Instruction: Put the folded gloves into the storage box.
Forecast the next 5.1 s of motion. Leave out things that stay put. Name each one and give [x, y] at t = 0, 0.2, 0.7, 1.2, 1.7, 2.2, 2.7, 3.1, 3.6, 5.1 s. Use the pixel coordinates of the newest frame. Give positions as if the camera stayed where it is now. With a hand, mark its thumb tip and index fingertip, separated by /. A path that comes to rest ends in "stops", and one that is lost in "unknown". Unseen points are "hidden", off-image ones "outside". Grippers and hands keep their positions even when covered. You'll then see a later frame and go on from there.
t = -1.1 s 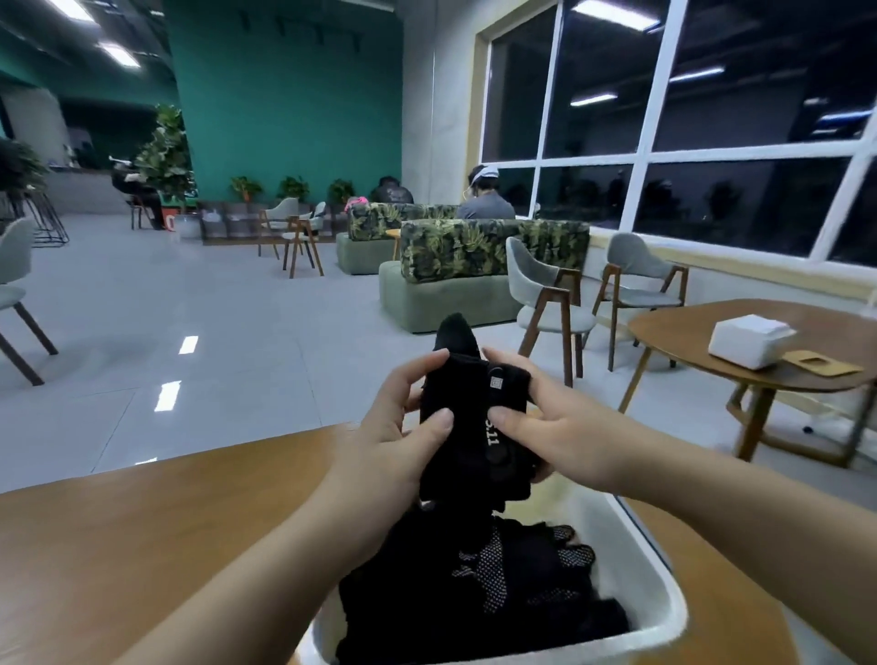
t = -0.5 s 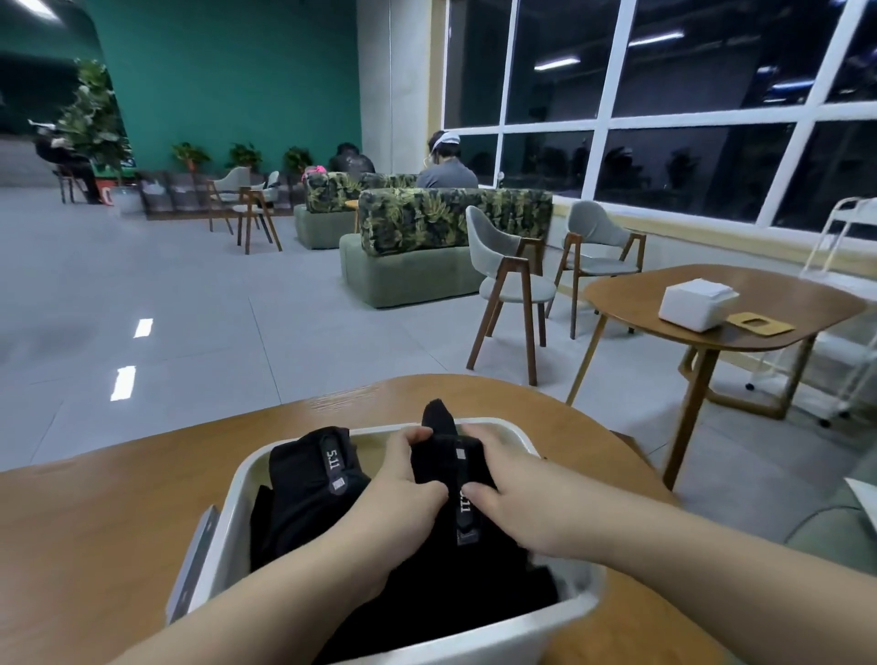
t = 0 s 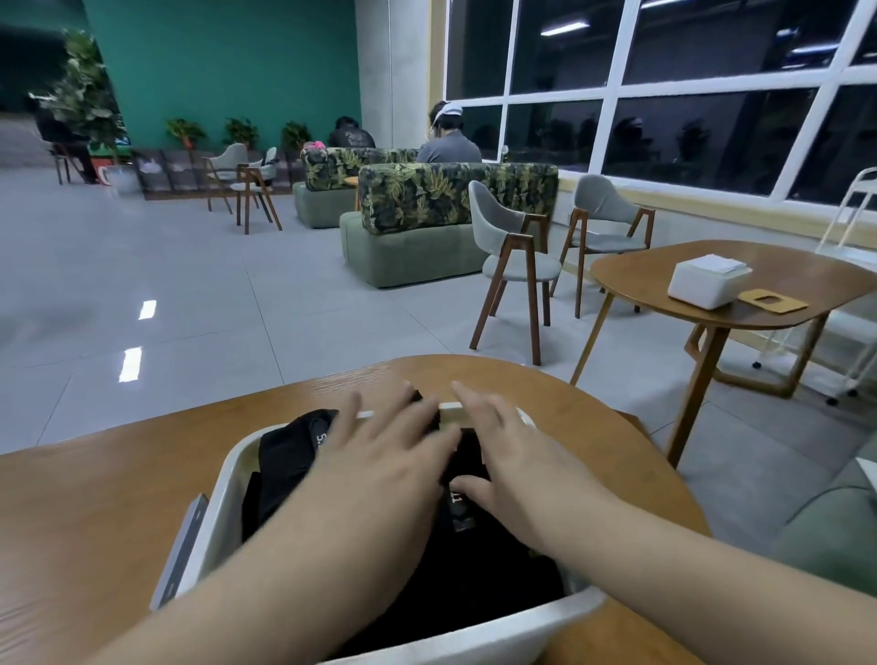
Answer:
folded black gloves: [460, 499] [437, 486] [427, 503] [419, 510] stops
pale gray lid with handle: hidden hidden hidden hidden hidden outside outside outside outside [348, 292]
left hand: [415, 555]/[432, 474] [399, 471]/[416, 399] [408, 549]/[437, 456] [402, 526]/[425, 442] [359, 499]/[365, 402] [102, 630]/[112, 523] outside outside outside [236, 329]/[157, 245]
right hand: [452, 475]/[451, 377] [467, 483]/[429, 454] [431, 533]/[413, 456] [416, 536]/[389, 459] [368, 507]/[349, 421] [139, 524]/[139, 441] outside outside outside [506, 298]/[511, 299]

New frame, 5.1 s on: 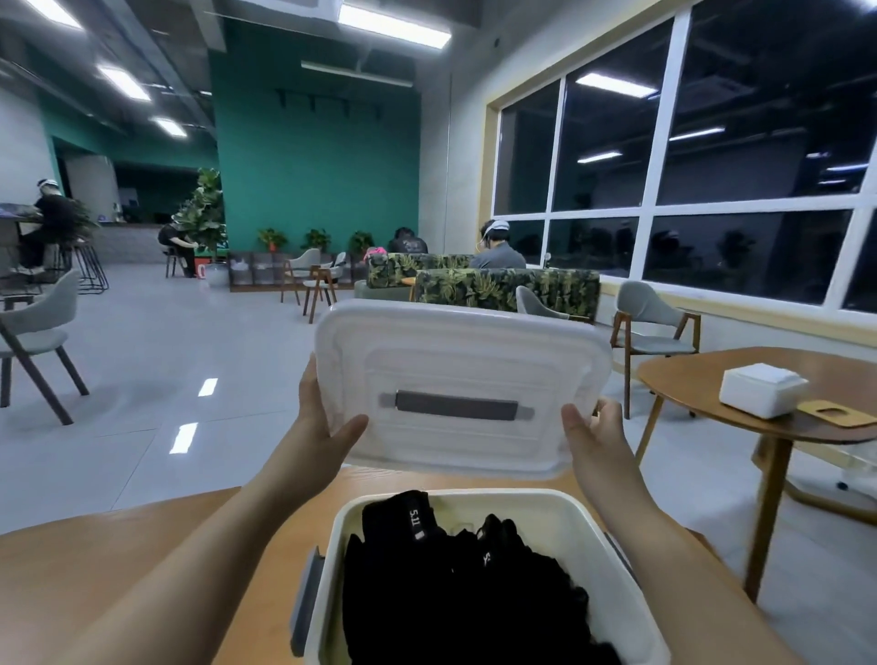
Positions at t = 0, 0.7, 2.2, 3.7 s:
pale gray lid with handle: [459, 392] [457, 507] [398, 481] [283, 468]
white storage box marked B: [480, 596] [480, 596] [404, 569] [290, 545]
left hand: [363, 413]/[319, 350] [356, 531]/[364, 486] [309, 503]/[281, 460] [197, 483]/[195, 450]
right hand: [567, 401]/[570, 401] [577, 503]/[552, 489] [493, 484]/[511, 466] [359, 455]/[371, 429]

